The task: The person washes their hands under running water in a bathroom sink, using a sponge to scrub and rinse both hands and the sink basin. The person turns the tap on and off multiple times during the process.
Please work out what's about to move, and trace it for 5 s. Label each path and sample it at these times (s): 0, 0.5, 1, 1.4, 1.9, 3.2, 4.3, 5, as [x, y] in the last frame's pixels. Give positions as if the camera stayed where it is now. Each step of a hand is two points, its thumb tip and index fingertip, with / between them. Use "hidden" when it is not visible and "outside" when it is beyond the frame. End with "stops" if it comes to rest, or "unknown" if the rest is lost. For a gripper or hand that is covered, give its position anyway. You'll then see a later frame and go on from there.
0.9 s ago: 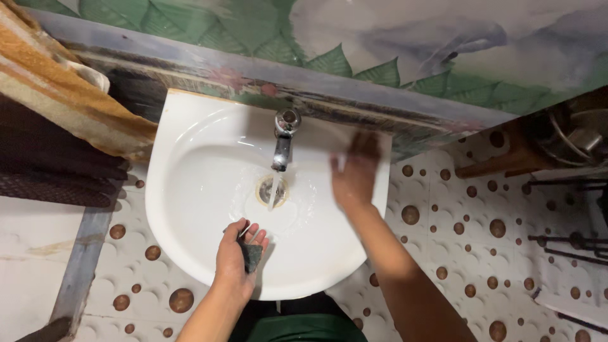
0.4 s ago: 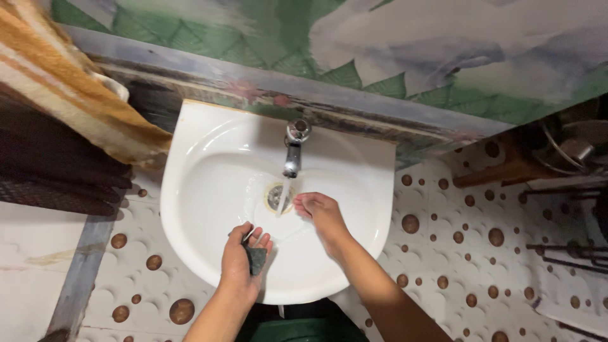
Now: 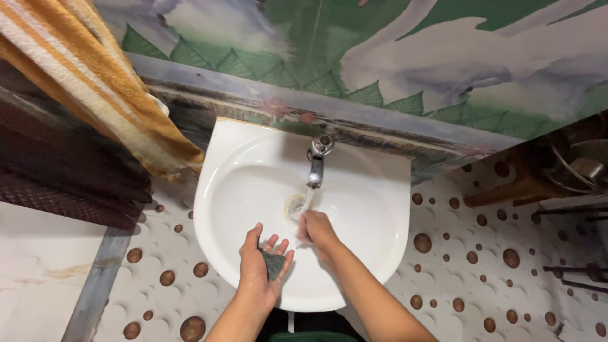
dark green scouring sponge: [273, 263] [252, 261] [249, 267] [267, 260] [294, 255] [328, 240] [334, 235] [348, 240]
left hand: [258, 227]/[261, 233] [230, 232]/[261, 229] [240, 234]/[256, 231] [251, 237]/[271, 242] [258, 242]/[277, 241] [280, 227]/[291, 228] [326, 228]/[324, 227] [353, 171]/[337, 149]
right hand: [306, 212]/[300, 221] [313, 235]/[320, 231] [311, 245]/[306, 228] [272, 253]/[266, 254] [299, 251]/[292, 243] [336, 236]/[328, 229] [340, 229]/[331, 228] [357, 246]/[351, 238]

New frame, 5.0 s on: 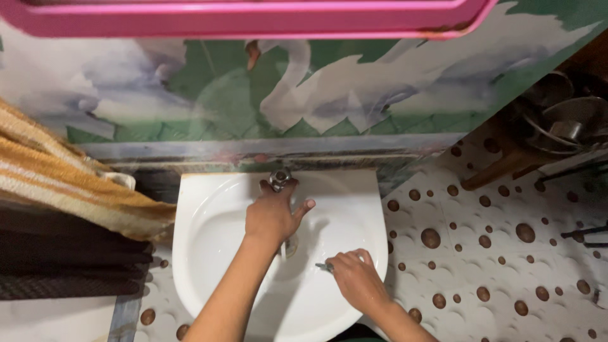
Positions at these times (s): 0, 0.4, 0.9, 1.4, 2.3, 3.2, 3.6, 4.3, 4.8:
dark green scouring sponge: [326, 267] [333, 258] stops
left hand: [308, 201]/[291, 182] [308, 204]/[292, 178] [309, 189]/[288, 182] [308, 180]/[289, 183] [289, 205]/[284, 197] [285, 206]/[278, 202] [289, 193]/[284, 188] [287, 206]/[280, 198] [287, 207]/[283, 197]
right hand: [336, 271]/[329, 264] [342, 265]/[336, 252] [342, 263]/[336, 250] [341, 264]/[335, 250] [342, 266]/[337, 256] [339, 267]/[333, 259] [338, 266]/[333, 255] stops

